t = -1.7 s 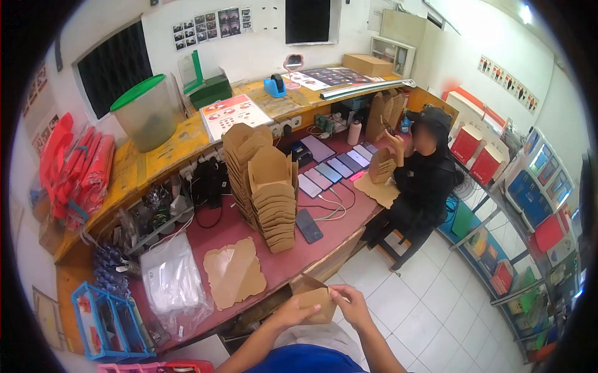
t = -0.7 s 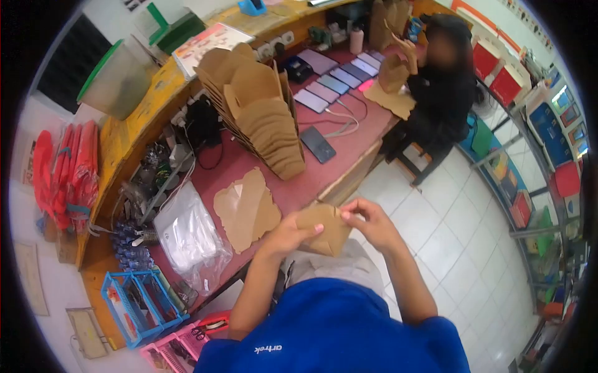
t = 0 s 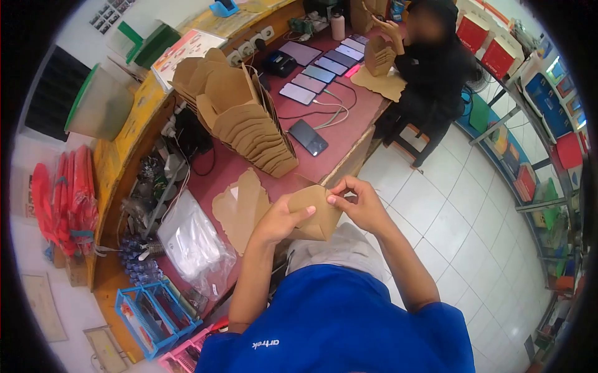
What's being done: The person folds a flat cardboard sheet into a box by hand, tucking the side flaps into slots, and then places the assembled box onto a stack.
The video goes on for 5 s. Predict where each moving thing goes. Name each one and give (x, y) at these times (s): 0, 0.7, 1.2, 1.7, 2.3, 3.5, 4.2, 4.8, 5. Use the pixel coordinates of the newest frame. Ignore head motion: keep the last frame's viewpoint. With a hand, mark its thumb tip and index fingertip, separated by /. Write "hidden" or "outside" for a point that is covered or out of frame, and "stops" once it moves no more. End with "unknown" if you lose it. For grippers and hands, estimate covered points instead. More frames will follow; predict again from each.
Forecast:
brown cardboard takeout box: (314, 211) (309, 194) (323, 205) (332, 194) (338, 202) (332, 212) (328, 209) (306, 198) (307, 194)
left hand: (316, 205)/(322, 195) (315, 201)/(319, 191) (311, 237)/(318, 236) (339, 215)/(334, 194) (328, 204)/(329, 196) (327, 200)/(326, 195) (320, 210)/(321, 206) (304, 208)/(309, 190) (305, 210)/(308, 190)
right hand: (329, 196)/(333, 194) (333, 193)/(336, 186) (355, 188)/(347, 164) (355, 192)/(350, 185) (341, 205)/(345, 183) (340, 202)/(343, 200) (345, 208)/(342, 207) (339, 226)/(342, 222) (341, 217)/(343, 216)

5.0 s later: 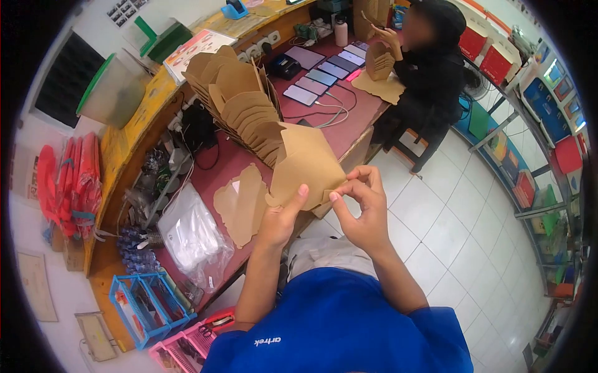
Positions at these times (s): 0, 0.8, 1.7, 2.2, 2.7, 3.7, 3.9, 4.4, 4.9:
brown cardboard takeout box: (305, 171) (306, 160) (311, 147) (307, 169) (320, 210) (322, 201) (319, 200) (322, 211) (323, 218)
left hand: (302, 184)/(306, 169) (318, 183)/(320, 174) (318, 171)/(322, 155) (323, 189)/(325, 174) (305, 236)/(311, 220) (316, 188)/(315, 183) (315, 183)/(312, 179) (317, 193)/(319, 189) (316, 195)/(322, 192)
right hand: (335, 193)/(338, 192) (335, 178)/(341, 173) (342, 163)/(349, 158) (332, 187)/(344, 167) (333, 190)/(324, 177) (325, 195)/(328, 180) (327, 191)/(327, 182) (331, 193)/(327, 190) (330, 198)/(329, 195)

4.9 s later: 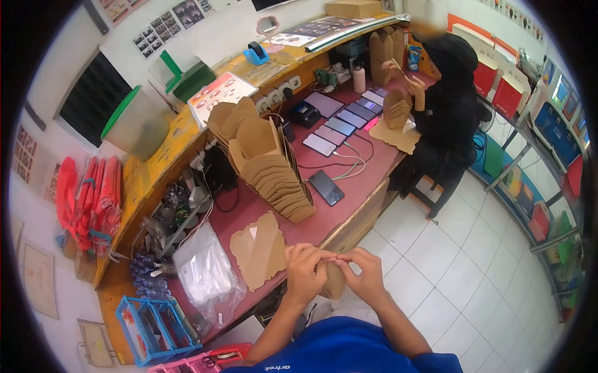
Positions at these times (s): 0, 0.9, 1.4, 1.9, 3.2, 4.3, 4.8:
brown cardboard takeout box: (332, 277) (324, 268) (330, 263) (325, 268) (313, 261) (314, 264) (322, 276)
left hand: (327, 256)/(333, 253) (315, 266)/(318, 252) (326, 257)/(334, 241) (321, 255)/(329, 241) (307, 245)/(321, 237) (315, 257)/(325, 248) (312, 299)/(320, 297)
right hand: (339, 259)/(339, 256) (348, 245)/(351, 240) (360, 243)/(356, 233) (356, 256)/(343, 248) (342, 260)/(333, 250) (332, 251)/(336, 244) (357, 254)/(354, 241)

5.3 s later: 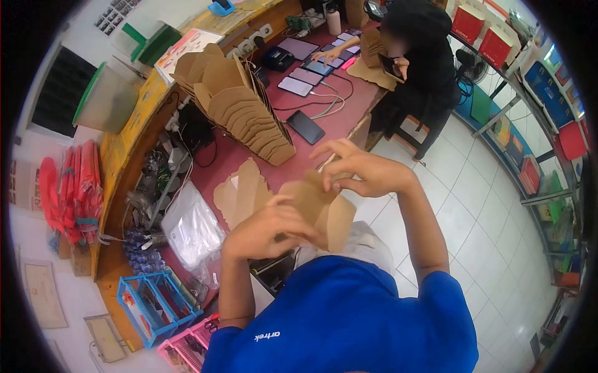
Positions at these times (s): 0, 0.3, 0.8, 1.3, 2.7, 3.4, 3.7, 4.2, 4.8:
brown cardboard takeout box: (320, 209) (317, 188) (311, 190) (295, 187) (214, 180) (308, 111) (304, 101) (253, 54) (172, 54)
stack of nested cardboard boxes: (248, 116) (248, 116) (248, 116) (248, 116) (248, 116) (239, 114) (237, 116) (213, 120) (213, 120)
left hand: (299, 248)/(313, 242) (292, 225)/(294, 178) (309, 237)/(294, 167) (290, 200)/(280, 163) (226, 220)/(210, 166) (189, 114)/(196, 88) (206, 121)/(203, 104) (195, 116)/(185, 82) (147, 74)/(150, 41)
right hand: (338, 187)/(330, 188) (347, 183)/(341, 185) (352, 198)/(337, 192) (324, 217)/(327, 140) (239, 212)/(244, 135) (293, 157)/(337, 112) (292, 145)/(331, 105) (244, 86)/(281, 44) (183, 83)/(205, 41)

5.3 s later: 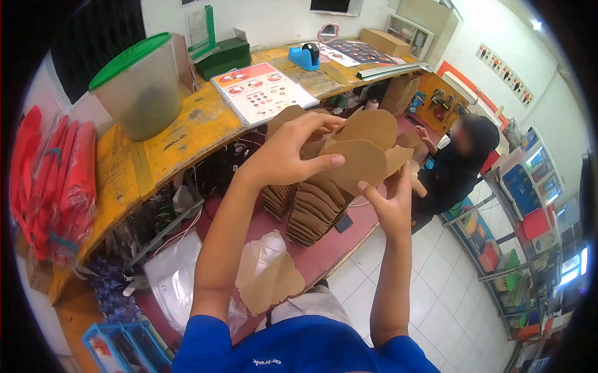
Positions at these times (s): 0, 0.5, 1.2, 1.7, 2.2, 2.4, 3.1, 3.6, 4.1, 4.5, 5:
brown cardboard takeout box: (360, 151) (350, 150) (354, 165) (368, 171) (369, 167) (368, 168) (337, 165) (350, 168) (346, 162) stops
stack of nested cardboard boxes: (318, 205) (318, 205) (318, 205) (318, 205) (318, 205) (318, 205) (323, 201) (334, 195) (331, 187) stops
left hand: (345, 159)/(341, 121) (335, 153)/(331, 122) (340, 187)/(343, 126) (335, 192)/(336, 137) (340, 182)/(330, 138) (339, 185)/(331, 135) (298, 233)/(286, 218) (304, 213)/(298, 201) (301, 206)/(296, 196) (295, 214)/(289, 203) (256, 300)/(260, 297)
right hand: (360, 181)/(390, 146) (349, 182)/(385, 145) (354, 209)/(375, 158) (355, 206)/(365, 159) (350, 195)/(361, 152) (350, 196)/(362, 151) (316, 243)/(322, 204) (312, 232)/(332, 204) (309, 226)/(338, 200) (310, 225)/(340, 200) (317, 237)/(345, 207)

